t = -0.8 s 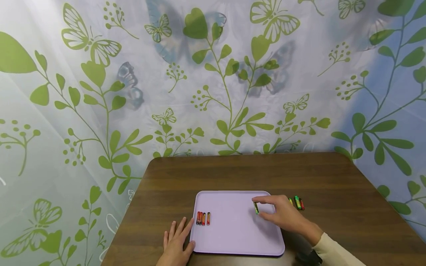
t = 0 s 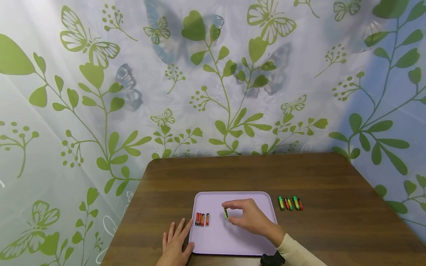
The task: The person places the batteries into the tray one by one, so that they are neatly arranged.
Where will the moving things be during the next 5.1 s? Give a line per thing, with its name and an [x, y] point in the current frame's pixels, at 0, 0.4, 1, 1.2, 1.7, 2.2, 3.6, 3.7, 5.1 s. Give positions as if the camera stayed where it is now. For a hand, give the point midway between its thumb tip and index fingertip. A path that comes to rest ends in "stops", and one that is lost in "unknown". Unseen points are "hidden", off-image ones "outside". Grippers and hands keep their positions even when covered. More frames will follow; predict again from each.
slim green and yellow battery: [226, 213] [217, 216] [210, 219] stops
right hand: [229, 213] [219, 217] [212, 218] [210, 219] [210, 220] [225, 214] [293, 201] [298, 200] [301, 202]

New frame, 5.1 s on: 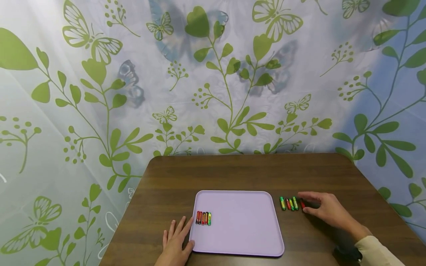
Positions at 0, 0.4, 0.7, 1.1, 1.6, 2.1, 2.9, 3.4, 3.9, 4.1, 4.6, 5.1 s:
red and black battery: [302, 205] [290, 203] [276, 202] [252, 202] [232, 210] [217, 216] [212, 218] stops
right hand: [304, 203] [292, 202] [278, 202] [254, 202] [233, 211] [219, 217] [212, 219] [221, 215] [243, 207] [255, 205] [283, 204] [300, 204]

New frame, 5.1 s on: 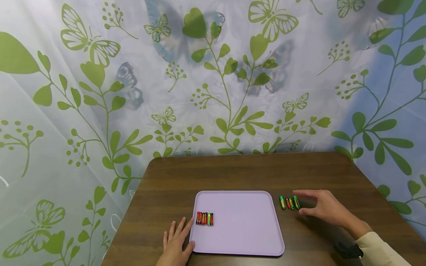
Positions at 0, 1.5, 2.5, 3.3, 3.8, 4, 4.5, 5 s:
thick green and yellow battery: [296, 202] [294, 202] [254, 201] [225, 206] [214, 214] [213, 215] stops
right hand: [299, 203] [296, 201] [256, 201] [227, 207] [217, 215] [214, 216] [214, 216] [227, 210]

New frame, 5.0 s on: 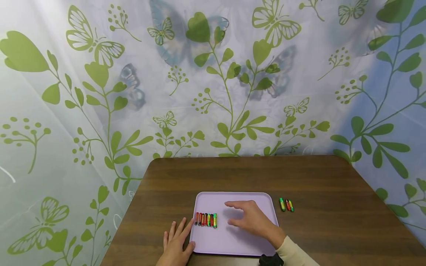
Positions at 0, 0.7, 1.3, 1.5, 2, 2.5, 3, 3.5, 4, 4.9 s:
slim green and yellow battery: [291, 205] [291, 205] [291, 205] [291, 205] [291, 205] [292, 206] [292, 205] [277, 206] [253, 209] [226, 218]
right hand: [230, 215] [260, 206] [287, 207] [293, 207] [294, 206] [293, 206] [293, 206] [279, 206] [255, 210] [227, 220]

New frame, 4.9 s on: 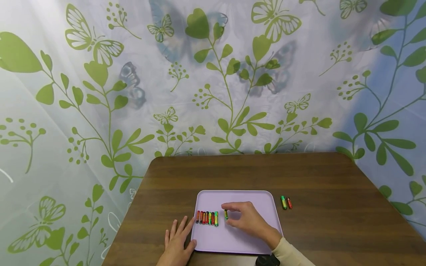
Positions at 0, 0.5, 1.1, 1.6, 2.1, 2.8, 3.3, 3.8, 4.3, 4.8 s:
right hand: [227, 216] [221, 218] [222, 218] [241, 210] [263, 204] [289, 201] stops

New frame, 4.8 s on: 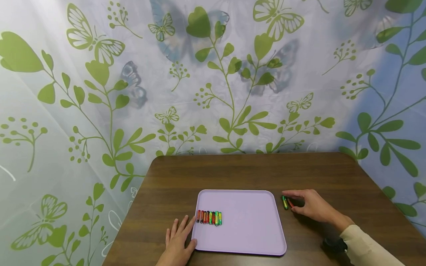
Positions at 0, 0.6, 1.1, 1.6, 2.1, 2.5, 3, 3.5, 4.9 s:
red and black battery: [290, 202] [285, 201] [261, 205] [242, 211] [230, 214] [224, 217] stops
right hand: [290, 202] [287, 201] [263, 206] [243, 212] [231, 216] [225, 218] [223, 218] [234, 216] [280, 207]

